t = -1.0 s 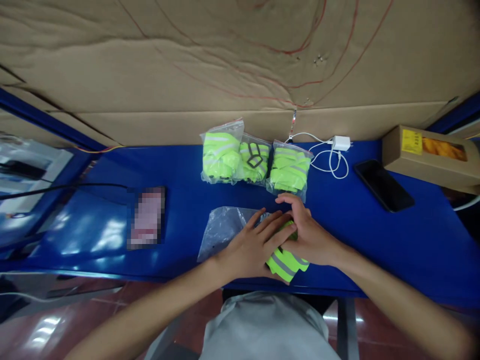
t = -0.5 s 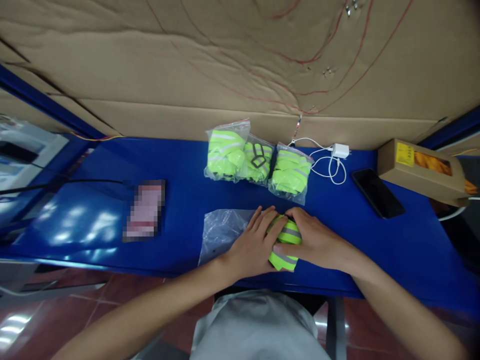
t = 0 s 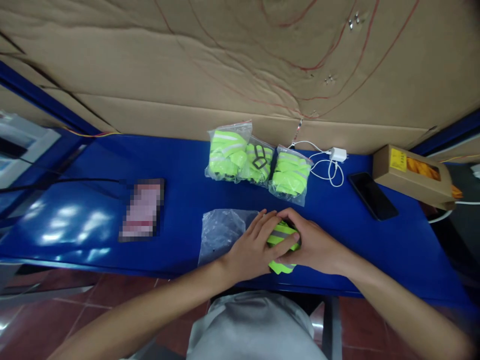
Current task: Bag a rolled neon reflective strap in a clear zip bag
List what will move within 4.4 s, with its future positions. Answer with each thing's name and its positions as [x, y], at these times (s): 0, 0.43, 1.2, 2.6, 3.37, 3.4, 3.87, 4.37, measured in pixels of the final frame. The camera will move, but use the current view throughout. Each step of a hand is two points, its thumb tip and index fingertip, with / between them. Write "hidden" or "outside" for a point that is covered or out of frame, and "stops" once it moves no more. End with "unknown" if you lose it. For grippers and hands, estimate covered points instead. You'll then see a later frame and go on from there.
rolled neon reflective strap: [283, 247] [290, 244] [291, 241] [296, 242] [304, 224] [304, 221] [297, 218] [284, 243]
clear zip bag: [223, 234] [223, 234] [223, 234] [223, 234] [232, 230] [232, 229] [234, 223] [248, 250]
left hand: [284, 250]/[297, 236] [287, 290]/[304, 233] [275, 262]/[289, 203] [293, 266]/[309, 216] [302, 245]/[323, 227] [303, 244]/[321, 225] [299, 236]/[319, 203] [272, 230]/[284, 217]
right hand: [277, 259]/[273, 222] [282, 245]/[278, 215] [289, 246]/[282, 221] [291, 225]/[290, 224] [308, 233]/[306, 189] [306, 236]/[308, 184] [292, 223]/[293, 199] [286, 245]/[275, 227]

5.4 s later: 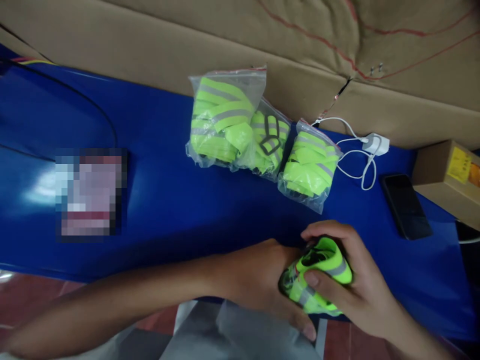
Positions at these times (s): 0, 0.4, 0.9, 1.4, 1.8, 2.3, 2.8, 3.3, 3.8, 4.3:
rolled neon reflective strap: [319, 277] [313, 283] [320, 267] [310, 263] [314, 258] [309, 266] [296, 278] [298, 273] [302, 273] [291, 275]
clear zip bag: [259, 310] [264, 304] [269, 297] [268, 298] [267, 290] [265, 292] [261, 292] [262, 286] [274, 300] [260, 319]
left hand: [319, 337]/[310, 292] [314, 318]/[300, 298] [324, 297]/[314, 278] [322, 290]/[318, 269] [323, 286]/[319, 263] [321, 289]/[318, 267] [320, 291]/[305, 276] [315, 256]/[300, 269] [314, 241]/[313, 252] [309, 282]/[309, 254]
right hand: [303, 272]/[306, 242] [305, 265]/[299, 253] [314, 276]/[308, 223] [310, 275]/[301, 234] [312, 248]/[308, 234] [322, 286]/[307, 229] [314, 277]/[298, 259] [324, 302]/[297, 234] [327, 304]/[302, 237] [317, 288]/[298, 250]

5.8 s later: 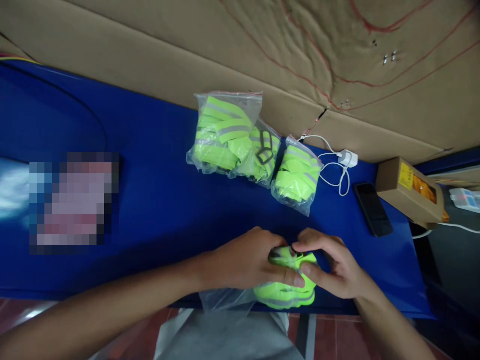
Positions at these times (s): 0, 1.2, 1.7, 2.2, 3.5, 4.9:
rolled neon reflective strap: [288, 278] hidden hidden [268, 287] [278, 266] [274, 245]
clear zip bag: [251, 295] hidden hidden [206, 255] [260, 274] [265, 261]
right hand: [301, 268]/[293, 249] [293, 260]/[280, 249] [287, 254]/[276, 250] [318, 244]/[288, 227] [295, 263]/[282, 252] [306, 250]/[299, 238]

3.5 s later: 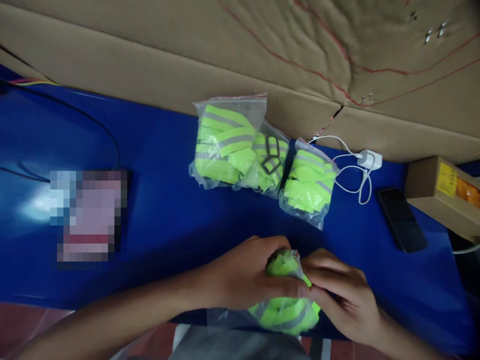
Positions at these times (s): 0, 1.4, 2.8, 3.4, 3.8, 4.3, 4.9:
rolled neon reflective strap: [287, 293] [282, 269] [265, 284] [286, 278] [289, 275] [284, 266] [284, 273]
clear zip bag: [266, 302] [271, 289] [261, 285] [282, 278] [287, 277] [284, 267] [281, 272]
left hand: [312, 294]/[292, 274] [299, 268]/[300, 236] [295, 247]/[304, 241] [295, 233]/[303, 258] [292, 234]/[295, 235] [280, 211]/[292, 223] [284, 219]/[297, 228]
right hand: [307, 289]/[292, 278] [319, 275]/[310, 264] [305, 310]/[297, 302] [316, 252]/[311, 234] [318, 256]/[324, 253] [327, 246]/[328, 249] [318, 247]/[322, 252]

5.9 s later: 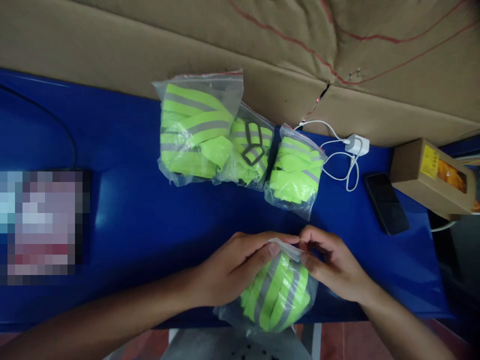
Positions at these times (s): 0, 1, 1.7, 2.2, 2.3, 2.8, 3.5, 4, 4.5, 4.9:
rolled neon reflective strap: [276, 290] [278, 310] [276, 305] [276, 275] [280, 269] [144, 104] [19, 97] stops
clear zip bag: [271, 290] [273, 310] [272, 305] [271, 278] [275, 272] [147, 105] [13, 96] stops
neon reflective strap with black buckles: [195, 132] [195, 132] [195, 132] [195, 132] [195, 132] [195, 132] [195, 132] [262, 201] [245, 230] [246, 227]
clear zip bag with red seal: [197, 127] [197, 127] [197, 127] [197, 127] [197, 127] [197, 127] [197, 127] [281, 201] [258, 251] [258, 241]
left hand: [279, 243]/[297, 241] [286, 268]/[302, 232] [282, 250]/[280, 255] [271, 229]/[271, 236] [281, 248]/[280, 229] [124, 152]/outside [120, 101]/[79, 55] [223, 252]/[255, 248] [253, 294]/[265, 284] [278, 281]/[271, 283]
right hand: [302, 254]/[305, 258] [295, 266]/[289, 265] [286, 255]/[286, 254] [297, 246]/[298, 253] [308, 246]/[307, 254] [331, 226]/[317, 225] [293, 246]/[284, 243] [325, 237]/[302, 209] [300, 254]/[290, 246] [280, 273]/[280, 274]

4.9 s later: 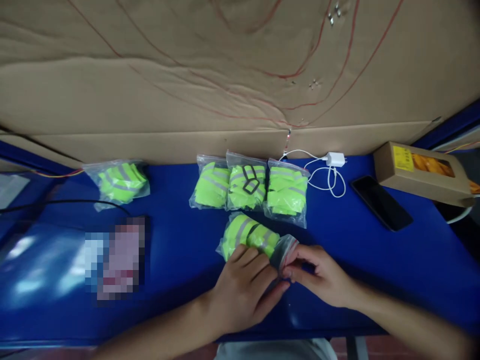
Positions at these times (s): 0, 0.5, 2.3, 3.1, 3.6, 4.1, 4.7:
neon reflective strap with black buckles: [251, 238] [250, 239] [322, 230] stops
clear zip bag with red seal: [259, 245] [256, 244] hidden [166, 181] [126, 188] stops
bagged neon reflective strap: [211, 184] [211, 184] [211, 184] [211, 184] [215, 182] [204, 200] [249, 247]
left hand: [281, 280]/[276, 283] [274, 276]/[274, 283] [248, 268]/[240, 214] [191, 198]/[197, 184] [220, 182]/[210, 168] [200, 210]/[204, 195] [288, 273]/[271, 282]

